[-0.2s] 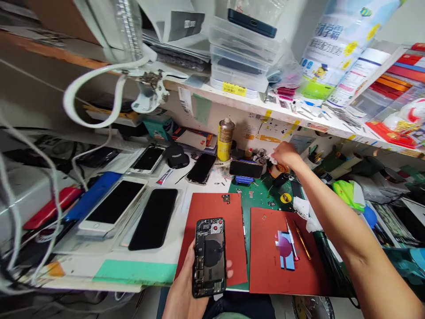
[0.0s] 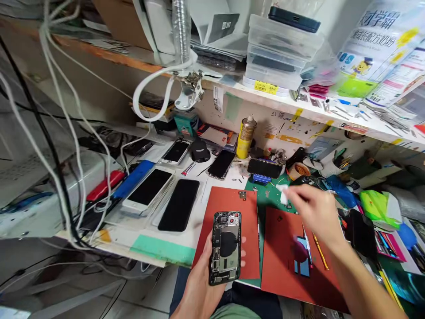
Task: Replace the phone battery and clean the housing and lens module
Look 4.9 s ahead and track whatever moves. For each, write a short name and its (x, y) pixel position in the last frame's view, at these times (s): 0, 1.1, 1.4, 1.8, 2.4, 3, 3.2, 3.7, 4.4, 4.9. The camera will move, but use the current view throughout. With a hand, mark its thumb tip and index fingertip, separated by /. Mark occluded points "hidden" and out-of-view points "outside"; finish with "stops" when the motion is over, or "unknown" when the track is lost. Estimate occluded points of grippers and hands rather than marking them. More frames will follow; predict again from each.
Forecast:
opened green phone housing: (226, 247) (231, 258) (231, 258) (228, 255) (229, 248) (232, 248) (233, 247) (269, 289) (282, 303) (279, 298)
small white cleaning wipe: (283, 193) (256, 239) (257, 236) (260, 237) (258, 227) (258, 225) (261, 227) (260, 235) (246, 244) (244, 243)
left hand: (211, 238)/(225, 226) (217, 269)/(216, 245) (215, 261)/(221, 243) (210, 256)/(221, 243) (212, 250)/(218, 232) (215, 247)/(228, 235) (219, 246)/(228, 233) (247, 306)/(272, 293) (261, 315)/(283, 279) (260, 304)/(282, 273)
right hand: (286, 188)/(284, 196) (266, 237)/(253, 239) (264, 235)/(253, 237) (265, 232)/(261, 247) (266, 233)/(258, 228) (271, 229)/(269, 238) (275, 236)/(272, 243) (267, 241)/(265, 246) (247, 252)/(243, 245) (245, 251)/(243, 247)

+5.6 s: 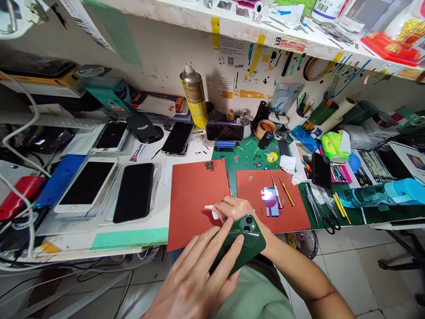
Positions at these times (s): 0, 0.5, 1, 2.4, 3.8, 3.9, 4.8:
opened green phone housing: (238, 245) (237, 248) (237, 249) (227, 249) (241, 260) stops
small white cleaning wipe: (212, 212) (213, 213) (212, 213) (245, 228) (226, 221) stops
left hand: (231, 261)/(242, 238) (225, 263)/(240, 242) (225, 262)/(241, 241) (218, 265)/(232, 243) (226, 276)/(245, 253) stops
right hand: (213, 213)/(207, 210) (214, 215)/(210, 215) (211, 214)/(211, 213) (256, 228)/(249, 229) (226, 223)/(235, 228) (225, 225)/(233, 229) (226, 226)/(236, 231)

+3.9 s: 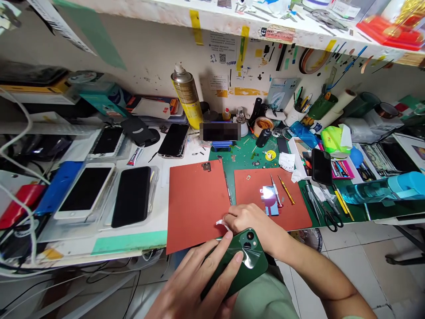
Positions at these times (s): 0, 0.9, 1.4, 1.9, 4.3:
small white cleaning wipe: (222, 223) (223, 225) (222, 227) (222, 227) (302, 190)
right hand: (223, 227)/(231, 230) (224, 227)/(234, 233) (224, 230)/(233, 234) (226, 232)/(230, 233) (303, 187)/(305, 193)

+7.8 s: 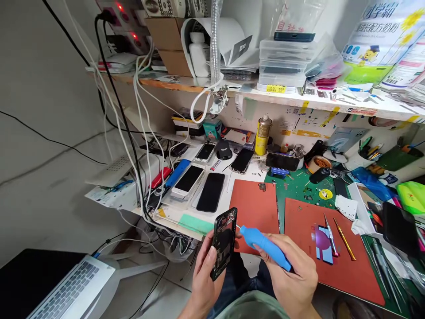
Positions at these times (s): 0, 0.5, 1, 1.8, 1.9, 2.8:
blue rubber air blower: (266, 247) (269, 236) (272, 238) (274, 235) (275, 232) (278, 233)
right hand: (260, 246)/(260, 240) (262, 237)/(265, 229) (261, 239)/(267, 230) (265, 232)/(266, 231) (265, 232)/(267, 230) (268, 234)/(270, 233)

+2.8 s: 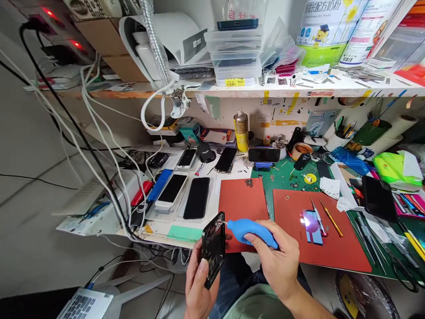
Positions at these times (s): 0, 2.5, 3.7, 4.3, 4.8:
opened green phone housing: (214, 249) (228, 232) (232, 225) stops
blue rubber air blower: (251, 232) hidden outside stops
small black camera lens module: (248, 183) (248, 183) (249, 181) (249, 181) (262, 210)
left hand: (198, 259)/(199, 242) (220, 223)/(229, 218) (229, 223)/(222, 209) (235, 233)/(225, 214) (247, 237)/(244, 222)
right hand: (249, 233)/(251, 231) (386, 156)/(385, 156) (249, 187)/(248, 182) (245, 185)/(248, 183) (264, 206)/(263, 205)

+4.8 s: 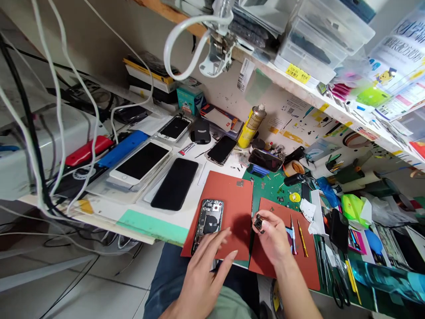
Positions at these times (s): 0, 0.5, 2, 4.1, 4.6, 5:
small black camera lens module: (258, 224) (264, 252) (265, 267) (232, 247) (181, 249) (133, 288)
left hand: (232, 250)/(231, 230) (257, 255)/(255, 247) (256, 258)/(255, 250) (223, 258)/(207, 248) (182, 259)/(172, 250) (132, 302)/(133, 287)
right hand: (262, 221)/(256, 216) (267, 255)/(260, 245) (269, 270)/(261, 273) unknown

